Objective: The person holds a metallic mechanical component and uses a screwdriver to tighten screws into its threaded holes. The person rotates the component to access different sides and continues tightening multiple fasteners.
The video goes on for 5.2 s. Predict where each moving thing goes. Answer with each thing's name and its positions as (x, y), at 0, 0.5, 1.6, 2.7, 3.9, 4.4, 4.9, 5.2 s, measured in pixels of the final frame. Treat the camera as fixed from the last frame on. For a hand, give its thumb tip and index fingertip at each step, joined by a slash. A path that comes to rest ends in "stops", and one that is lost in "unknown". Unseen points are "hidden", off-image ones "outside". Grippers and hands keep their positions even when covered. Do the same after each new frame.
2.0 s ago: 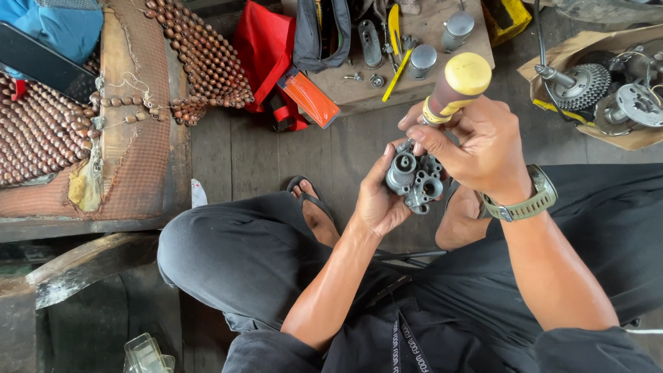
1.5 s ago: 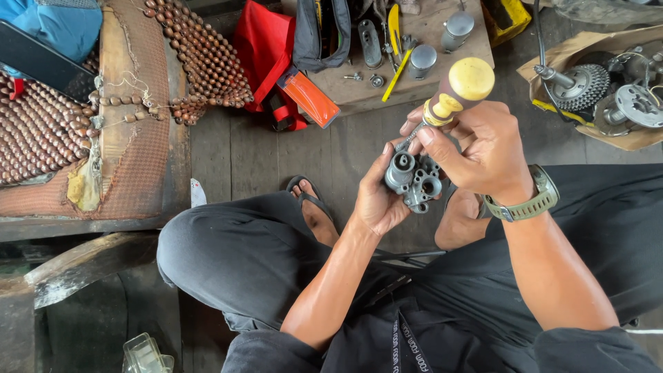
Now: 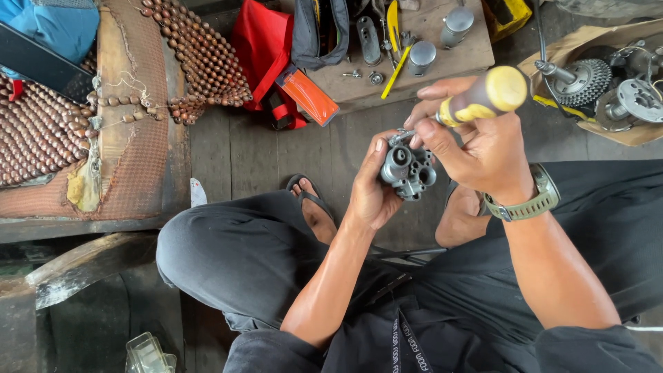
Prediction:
grey metal carburetor body: (407, 169) (405, 166) (400, 162) (387, 156) (387, 156) (374, 150) (335, 145) (335, 143)
yellow and brown screwdriver: (455, 111) (467, 107) (462, 99) (461, 90) (461, 87) (471, 70) (393, 54) (382, 79)
left hand: (379, 142)/(399, 134) (378, 142)/(398, 137) (371, 139)/(390, 133) (365, 139)/(381, 130) (367, 139)/(382, 130) (343, 130)/(361, 125) (297, 131)/(320, 122) (301, 127)/(320, 119)
right hand: (421, 122)/(427, 97) (434, 113)/(437, 104) (423, 117)/(418, 124) (463, 94)/(445, 89) (458, 93)/(446, 88) (477, 67)/(455, 72) (389, 74)/(391, 75) (379, 99)/(387, 97)

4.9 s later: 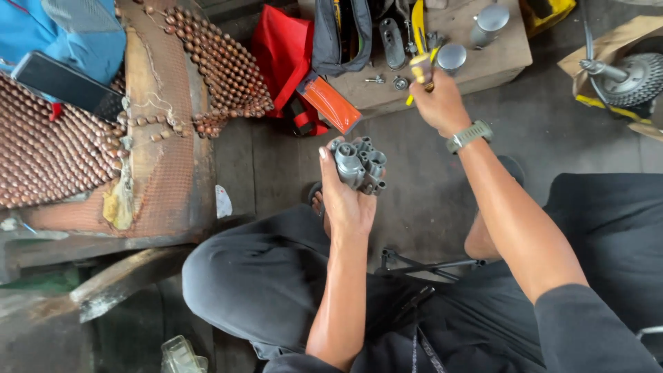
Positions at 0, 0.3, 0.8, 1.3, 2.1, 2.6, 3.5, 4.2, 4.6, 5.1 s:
grey metal carburetor body: (358, 165) (359, 161) (367, 158) (365, 159) (363, 161) (365, 160) (372, 178) (384, 182) stops
yellow and brown screwdriver: (423, 73) (407, 91) (413, 118) (431, 147) (438, 116) (438, 116) hidden hidden hidden hidden
small metal screw: hidden hidden hidden hidden hidden (389, 65) (385, 184) (401, 189) stops
left hand: (320, 152)/(343, 141) (323, 146)/(343, 136) (332, 142)/(353, 135) (330, 145)/(351, 137) (326, 148)/(347, 140) (327, 147)/(350, 138) (343, 162)/(357, 146) (364, 166)/(375, 149) (366, 164)/(372, 145) (367, 163)/(374, 144)
right hand: (414, 82)/(417, 82) (402, 104)/(411, 102) (411, 132)/(417, 128) (419, 159)/(421, 149) (393, 83)/(401, 85) (389, 68)/(389, 66) (391, 186)/(383, 176) (408, 192)/(403, 182) (414, 187)/(405, 189) (413, 182)/(406, 182)

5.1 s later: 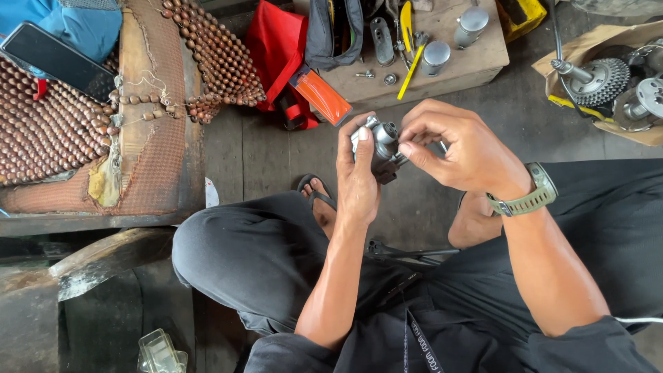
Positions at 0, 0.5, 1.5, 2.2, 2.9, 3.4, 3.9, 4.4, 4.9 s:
grey metal carburetor body: (381, 149) (377, 147) (383, 146) (381, 148) (391, 148) (409, 151) (414, 158) stops
yellow and brown screwdriver: hidden hidden (438, 123) (436, 124) (471, 33) (503, 71) (501, 98) (495, 110) (485, 113)
small metal screw: (398, 155) (393, 152) hidden hidden hidden (418, 144) (415, 161) stops
left hand: (361, 132)/(368, 116) (354, 128)/(362, 113) (357, 128)/(370, 118) (354, 130)/(367, 119) (365, 124)/(379, 118) (381, 122)/(402, 117) (388, 126)/(413, 122) (389, 126)/(417, 125) (391, 127)/(421, 127)
right hand: (405, 146)/(399, 146) (413, 105)/(409, 110) (440, 135)/(446, 126) (436, 131)/(432, 126) (455, 49)/(451, 31) (486, 92)/(472, 72) (479, 115)/(473, 92) (475, 127)/(463, 128) (461, 133)/(450, 128)

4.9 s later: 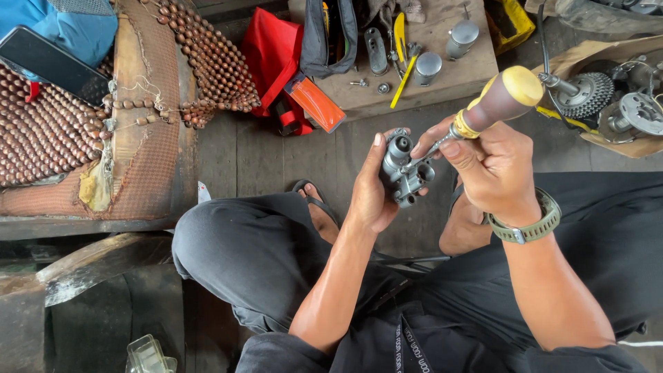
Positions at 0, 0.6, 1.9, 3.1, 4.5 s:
yellow and brown screwdriver: (466, 124) (447, 123) (504, 109) (463, 138) (509, 119)
left hand: (380, 134)/(409, 135) (386, 135)/(417, 154) (392, 145)/(396, 133) (381, 146)/(390, 143) (379, 140)/(404, 142)
right hand: (444, 143)/(435, 138) (437, 149)/(423, 135) (467, 111)/(465, 109) (428, 139)/(430, 130) (476, 112)/(467, 100)

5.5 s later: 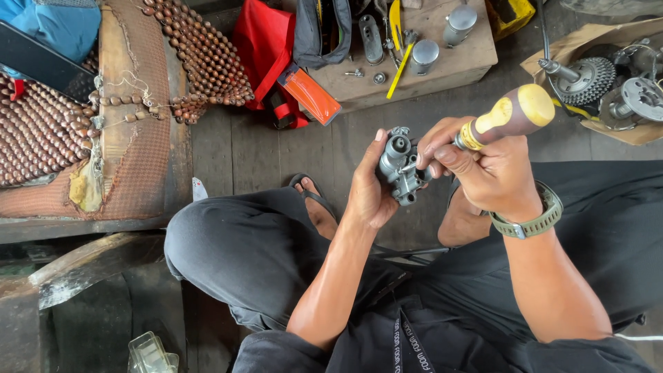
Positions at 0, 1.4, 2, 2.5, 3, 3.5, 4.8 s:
grey metal carburetor body: (403, 166) (410, 175) (411, 178) (408, 176) stops
yellow and brown screwdriver: (471, 136) (451, 142) (442, 149) (444, 141) (441, 136) (438, 137) (436, 139)
left hand: (383, 130)/(406, 146) (390, 129)/(424, 162) (394, 131)/(431, 154) (391, 130)/(426, 153) (389, 133)/(417, 151) stops
right hand: (438, 147)/(424, 159) (430, 160)/(415, 163) (414, 175)/(416, 166) (420, 164)/(415, 157) (414, 162)/(407, 149) (413, 159)/(411, 148) (420, 162)/(414, 148)

